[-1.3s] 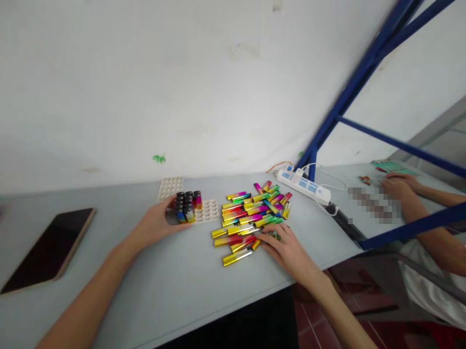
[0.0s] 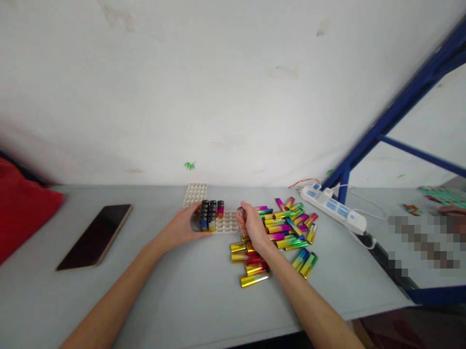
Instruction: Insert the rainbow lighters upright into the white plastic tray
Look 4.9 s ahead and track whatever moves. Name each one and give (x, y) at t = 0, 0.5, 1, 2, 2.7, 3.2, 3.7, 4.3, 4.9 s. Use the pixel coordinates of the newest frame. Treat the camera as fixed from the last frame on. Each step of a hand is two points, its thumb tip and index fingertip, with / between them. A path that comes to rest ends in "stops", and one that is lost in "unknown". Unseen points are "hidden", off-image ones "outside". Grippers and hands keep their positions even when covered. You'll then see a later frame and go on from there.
gold metallic lighter: (242, 217) (238, 220) (219, 218) (218, 214) stops
green and gold lighter: (263, 212) (263, 212) (263, 212) (283, 214) (260, 218) (237, 222) (241, 223) (229, 219) (222, 219)
right hand: (240, 199)/(243, 222) (235, 204)/(229, 214) (222, 214)/(225, 217) (287, 214)/(281, 209) unknown

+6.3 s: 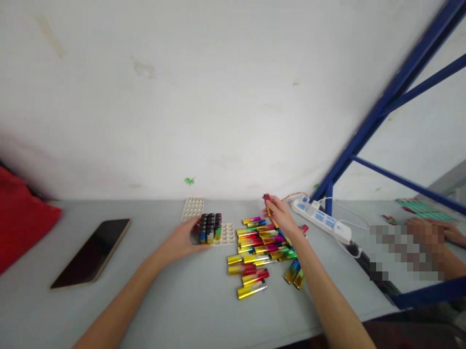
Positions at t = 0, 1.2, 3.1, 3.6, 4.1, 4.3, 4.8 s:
red and gold lighter: (270, 209) (229, 229) (220, 237) stops
magenta and gold lighter: (273, 218) (273, 218) (252, 221) (243, 229) (244, 229) (240, 227) (235, 227)
right hand: (263, 199)/(261, 201) (222, 229)/(228, 236) (240, 214)/(245, 229) (233, 224)/(241, 238) (233, 225)/(240, 237) (233, 222)/(234, 230) (230, 225)/(231, 232)

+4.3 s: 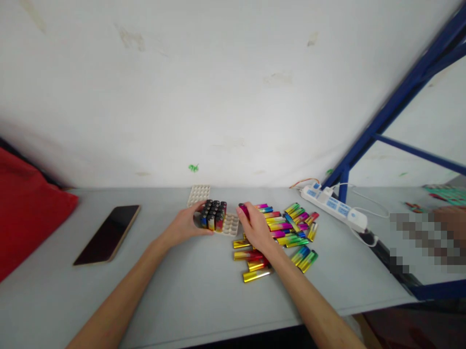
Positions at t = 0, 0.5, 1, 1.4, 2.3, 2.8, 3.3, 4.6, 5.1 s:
magenta and gold lighter: (245, 213) (239, 213) (232, 208) stops
green and gold lighter: (292, 208) (292, 208) (292, 208) (293, 210) (256, 205) (255, 215) (240, 212) (231, 215) (231, 215)
right hand: (238, 209)/(239, 216) (235, 212)/(236, 218) (238, 214)/(238, 210) (293, 200)/(298, 196) (251, 201)/(248, 198) (246, 209)/(252, 221) (237, 210)/(241, 221) (260, 211)/(257, 205) (261, 208)/(257, 207)

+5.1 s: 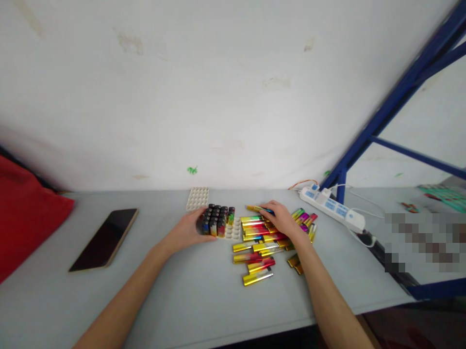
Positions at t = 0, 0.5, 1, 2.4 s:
blue and gold lighter: (262, 210) (264, 206) hidden (235, 221)
right hand: (260, 210)/(256, 209) (256, 202)/(256, 208) unknown

